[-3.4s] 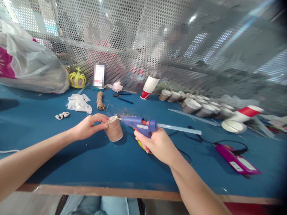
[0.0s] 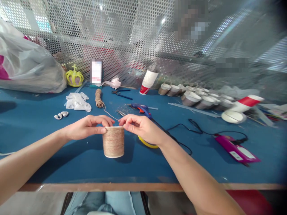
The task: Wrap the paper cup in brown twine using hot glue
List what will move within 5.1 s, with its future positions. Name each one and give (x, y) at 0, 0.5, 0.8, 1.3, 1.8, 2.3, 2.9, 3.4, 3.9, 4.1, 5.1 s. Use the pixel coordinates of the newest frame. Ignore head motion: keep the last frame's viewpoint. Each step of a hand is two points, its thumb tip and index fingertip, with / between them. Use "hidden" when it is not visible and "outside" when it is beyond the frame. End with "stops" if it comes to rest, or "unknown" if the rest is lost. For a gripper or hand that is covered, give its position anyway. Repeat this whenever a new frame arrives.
twine-wrapped paper cup: (113, 142) (115, 142) (115, 141) (113, 139) (112, 138) (110, 140) (114, 146) (117, 142) (115, 134) (115, 133) (113, 127)
blue hot glue gun: (142, 109) (142, 109) (142, 109) (142, 109) (142, 109) (142, 109) hidden hidden (142, 107) (148, 100) (138, 131)
brown twine strand: (113, 117) (115, 117) (115, 117) (113, 116) (113, 116) (112, 116) (114, 121) (116, 120) (113, 114) (113, 114) (111, 111)
left hand: (108, 130)/(109, 134) (107, 130)/(108, 134) (108, 129)/(108, 132) (114, 134)/(113, 129) (113, 132)/(110, 132) (112, 131)/(110, 132) (114, 135)/(111, 137) (113, 135)/(111, 136) (112, 129)/(108, 131) (111, 128)/(108, 130) (110, 123)/(107, 126)
right hand: (123, 126)/(128, 130) (126, 125)/(131, 129) (125, 126)/(131, 129) (119, 127)/(125, 131) (119, 126)/(123, 130) (115, 128)/(119, 133) (114, 112)/(113, 114) (116, 101)/(110, 97) (140, 108)/(141, 107) (144, 110)/(143, 110) (134, 137)/(136, 145)

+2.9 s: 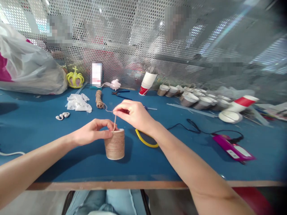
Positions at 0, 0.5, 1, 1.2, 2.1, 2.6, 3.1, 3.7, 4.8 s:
twine-wrapped paper cup: (115, 145) (118, 141) (116, 133) (116, 133) (114, 127) stops
blue hot glue gun: hidden hidden (142, 108) (147, 101) (139, 130) (138, 132) (139, 131) (140, 128) (141, 129)
brown twine strand: (115, 121) (116, 120) (114, 114) (113, 114) (111, 111) (111, 111) (111, 112) (112, 112) (110, 111)
left hand: (115, 134)/(112, 136) (114, 134)/(112, 136) (113, 129)/(109, 130) (112, 128)/(109, 130) (111, 123)/(108, 126) stops
right hand: (114, 112)/(113, 114) (116, 102)/(111, 98) (140, 109)/(140, 107) (143, 110)/(143, 110) (134, 136)/(136, 144) (132, 138)/(134, 146) (132, 138)/(136, 147) (133, 135)/(138, 147) (134, 136)/(138, 146)

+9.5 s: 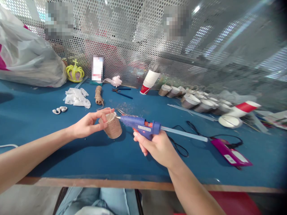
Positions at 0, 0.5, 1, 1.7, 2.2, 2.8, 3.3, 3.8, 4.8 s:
twine-wrapped paper cup: (113, 126) (113, 125) (113, 125) (113, 126) (113, 126) (112, 128) (112, 130) (111, 129) (113, 137)
blue hot glue gun: (143, 126) (143, 126) (142, 128) (142, 122) (144, 114) (137, 108) hidden hidden (142, 110)
right hand: (135, 132)/(137, 142) (135, 133)/(139, 143) (134, 136)/(139, 147) (134, 129)/(139, 140) (138, 120)/(136, 123) (137, 106)/(137, 108) (114, 113)/(116, 117) (121, 117)/(125, 120) (122, 120)/(126, 125)

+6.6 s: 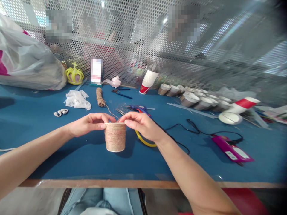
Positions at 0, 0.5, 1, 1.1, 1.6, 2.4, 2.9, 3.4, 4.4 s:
left hand: (107, 126)/(108, 127) (107, 126)/(108, 127) (113, 135)/(114, 129) (113, 132)/(112, 132) (112, 127)/(109, 129) (111, 125)/(107, 129) (111, 125)/(107, 129) (111, 128)/(109, 130) (111, 128)/(108, 128)
right hand: (124, 122)/(120, 122) (123, 124)/(121, 124) (120, 127)/(119, 128) (119, 128)/(117, 127) (121, 124)/(120, 124) (122, 124)/(121, 129) (124, 126)/(122, 131) (124, 125)/(124, 130) (119, 126)/(116, 126)

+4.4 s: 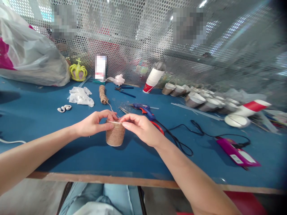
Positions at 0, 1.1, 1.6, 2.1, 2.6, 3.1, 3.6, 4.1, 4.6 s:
twine-wrapped paper cup: (115, 134) (116, 129) stops
right hand: (122, 124)/(119, 124) (139, 107)/(134, 105) (146, 105)/(147, 103) (135, 113)/(134, 112) (132, 118)/(129, 117) (126, 121)/(123, 116) (119, 122)/(117, 123) (112, 110)/(111, 116) (142, 105)/(143, 105)

